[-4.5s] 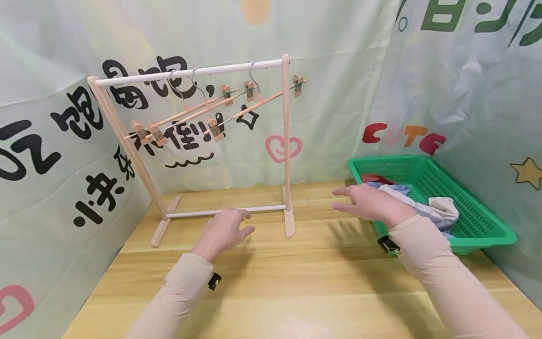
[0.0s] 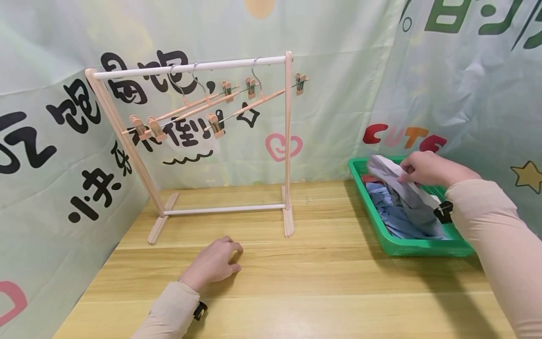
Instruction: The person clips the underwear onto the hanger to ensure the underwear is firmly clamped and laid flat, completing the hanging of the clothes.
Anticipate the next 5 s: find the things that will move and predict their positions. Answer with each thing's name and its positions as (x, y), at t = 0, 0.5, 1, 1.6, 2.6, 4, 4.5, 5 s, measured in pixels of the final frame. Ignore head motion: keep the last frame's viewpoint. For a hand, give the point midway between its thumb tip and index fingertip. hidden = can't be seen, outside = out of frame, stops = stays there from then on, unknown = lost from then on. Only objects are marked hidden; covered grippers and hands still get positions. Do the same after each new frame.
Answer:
grey underwear with white waistband: (406, 189) (396, 178) (381, 171) (344, 178) (308, 234) (309, 243) (301, 246) (298, 248)
left hand: (245, 264) (245, 264) (246, 264) (247, 263) (262, 241) (276, 235) (268, 237) (267, 243)
right hand: (411, 181) (406, 165) (390, 153) (345, 165) (321, 225) (332, 231) (338, 236) (337, 244)

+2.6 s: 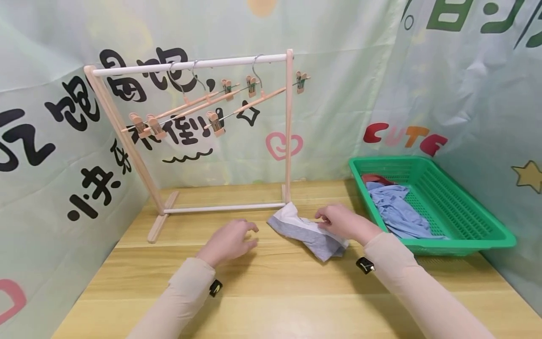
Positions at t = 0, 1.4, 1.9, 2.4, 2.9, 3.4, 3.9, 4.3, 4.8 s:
grey underwear with white waistband: (308, 233) (309, 242) (301, 245) (298, 247) (297, 238) (295, 230) (304, 217) (302, 220) (307, 231)
left hand: (262, 239) (276, 234) (268, 235) (267, 242) (264, 236) (256, 229) (264, 224) (260, 213) (287, 264)
right hand: (321, 224) (332, 230) (338, 235) (336, 243) (338, 224) (339, 213) (348, 190) (327, 169) unknown

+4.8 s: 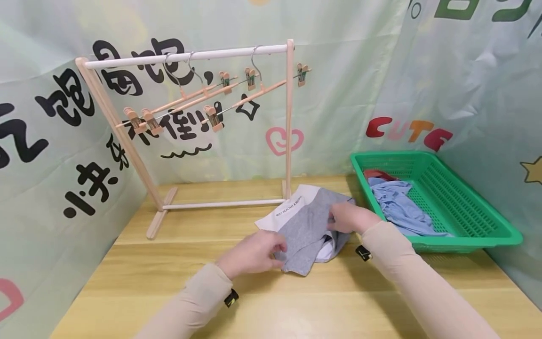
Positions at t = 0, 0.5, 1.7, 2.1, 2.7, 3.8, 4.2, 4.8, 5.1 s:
grey underwear with white waistband: (307, 228) (308, 228) (316, 238) (322, 246) (326, 252) (331, 253) (332, 253) (331, 255) (335, 258)
left hand: (287, 261) (296, 277) (287, 266) (289, 277) (285, 268) (307, 300) (304, 294) (299, 289) (310, 300)

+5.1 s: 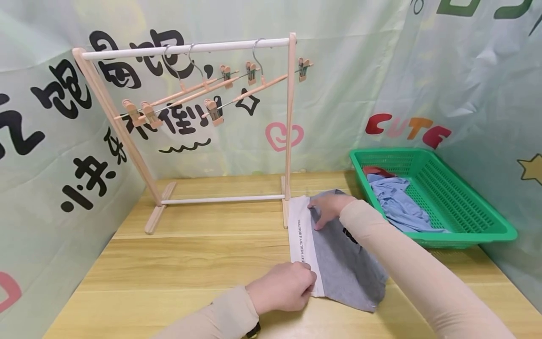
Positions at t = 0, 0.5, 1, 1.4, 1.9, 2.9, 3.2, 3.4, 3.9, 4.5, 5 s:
grey underwear with white waistband: (334, 253) (336, 259) (332, 257) (332, 256) (328, 258) (331, 241) (330, 245) (331, 245) (327, 245) (325, 245) (324, 255)
left hand: (309, 295) (315, 300) (305, 300) (304, 304) (292, 302) (278, 214) (279, 208) (280, 209) (277, 205) (274, 205) (284, 216)
right hand: (316, 219) (308, 209) (307, 204) (301, 200) (292, 203) (296, 279) (297, 299) (298, 296) (289, 294) (282, 293) (305, 268)

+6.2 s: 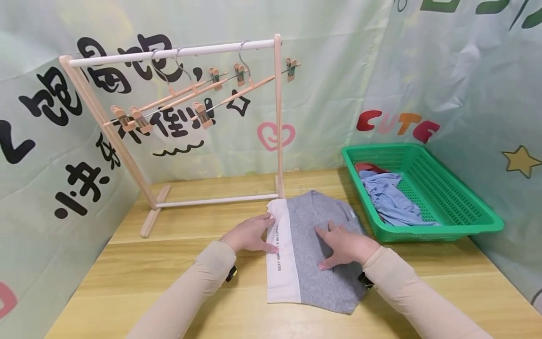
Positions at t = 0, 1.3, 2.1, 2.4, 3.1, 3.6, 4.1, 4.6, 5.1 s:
wooden clip hanger: (250, 88) (250, 88) (250, 88) (250, 88) (250, 88) (254, 88) (256, 85) (246, 78) (239, 89)
left hand: (281, 236) (278, 237) (225, 163) (194, 126) (222, 95) (241, 104) (242, 100) (236, 99) (228, 115)
right hand: (323, 249) (323, 248) (313, 236) (304, 235) (296, 235) (292, 237) stops

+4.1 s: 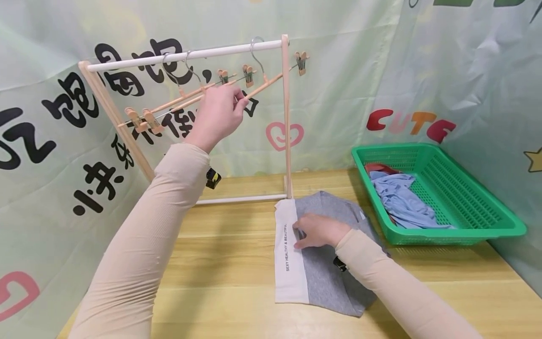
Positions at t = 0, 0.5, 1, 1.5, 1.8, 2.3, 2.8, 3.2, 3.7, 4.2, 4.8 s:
wooden clip hanger: (264, 86) (254, 79) (247, 90) (240, 108) (239, 136) (244, 190) (254, 220) (259, 232) (262, 239) (265, 241) (265, 243)
left hand: (250, 100) (243, 100) (236, 116) (231, 141) (232, 168) (244, 219) (254, 248) (257, 259) (261, 269) (266, 276) (260, 287)
right hand: (300, 241) (300, 240) (300, 241) (300, 241) (300, 241) (301, 241) (301, 241) (301, 241) (301, 240) (302, 241) (289, 261)

